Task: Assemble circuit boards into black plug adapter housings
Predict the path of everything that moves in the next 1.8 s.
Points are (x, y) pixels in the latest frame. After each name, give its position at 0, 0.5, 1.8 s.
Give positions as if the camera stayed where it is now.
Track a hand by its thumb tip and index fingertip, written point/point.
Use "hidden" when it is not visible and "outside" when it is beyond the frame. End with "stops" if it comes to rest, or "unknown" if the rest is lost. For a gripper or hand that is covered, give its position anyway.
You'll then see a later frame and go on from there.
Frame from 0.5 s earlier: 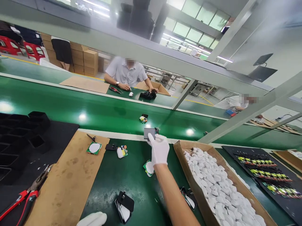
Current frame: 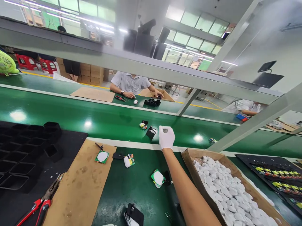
black plug adapter with open lid: (134, 216) outside (132, 187)
green circuit board with white pad and plug lid: (158, 178) (158, 178) (142, 180)
right hand: (160, 124)/(161, 126) (168, 156)/(177, 170) (143, 191)/(138, 173)

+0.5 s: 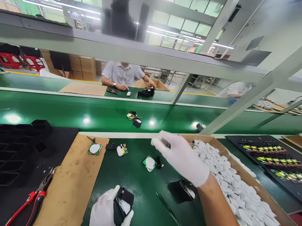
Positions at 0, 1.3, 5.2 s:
black plug adapter with open lid: (123, 205) (122, 171) hidden
green circuit board with white pad and plug lid: (150, 164) (134, 165) hidden
left hand: (123, 206)/(117, 187) (122, 177)/(117, 162) unknown
right hand: (154, 140)/(161, 151) (136, 174)/(130, 159) unknown

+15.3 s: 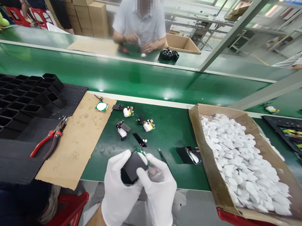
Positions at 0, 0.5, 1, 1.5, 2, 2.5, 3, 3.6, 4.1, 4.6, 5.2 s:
black adapter housing: (134, 167) (158, 161) (156, 163) (140, 157) (141, 156) (140, 158) (144, 167) stops
green circuit board with white pad and plug lid: (142, 158) (142, 156) (143, 155) (144, 154) (141, 153) (139, 155) (139, 162) (144, 163) (144, 164) (144, 164) (146, 166)
left hand: (139, 168)/(128, 153) (123, 157)/(117, 147) (122, 157)/(119, 148) (117, 155)/(115, 147) (117, 155)/(115, 147) (117, 155)/(114, 147) (123, 160)/(123, 149) (135, 167)/(135, 158) (132, 169)/(135, 161) (132, 168)/(136, 160) (135, 170)/(136, 163)
right hand: (141, 164)/(145, 153) (153, 164)/(146, 153) (164, 166)/(152, 150) (145, 164)/(143, 151) (143, 162)/(140, 152) (143, 164)/(140, 155) (143, 168)/(139, 159) (149, 168)/(151, 160) (148, 169)/(150, 159) (148, 169)/(152, 160) (148, 169)/(158, 162)

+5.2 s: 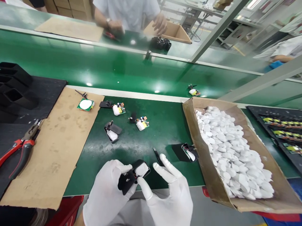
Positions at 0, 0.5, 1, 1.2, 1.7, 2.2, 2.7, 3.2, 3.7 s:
black adapter housing: (140, 171) (140, 172) (140, 175) (142, 177) (158, 164) (151, 162) (162, 166) (143, 163) (139, 166)
green circuit board with white pad and plug lid: (141, 169) (141, 170) (140, 173) (140, 174) (152, 167) (164, 160) (170, 169) (144, 160) (141, 163)
left hand: (129, 175)/(129, 168) (130, 174)/(130, 170) (129, 175)/(131, 171) (129, 175)/(133, 172) (122, 173)/(125, 154) (125, 175)/(126, 154) (120, 169)/(120, 154) (122, 169)/(122, 154) (131, 163)/(139, 154)
right hand: (144, 174)/(155, 166) (146, 176)/(146, 168) (142, 179)/(140, 165) (140, 180)/(138, 168) (155, 170)/(157, 155) (157, 163)/(159, 151) (158, 172)/(161, 161) (141, 165)/(147, 153) (143, 171)/(142, 161)

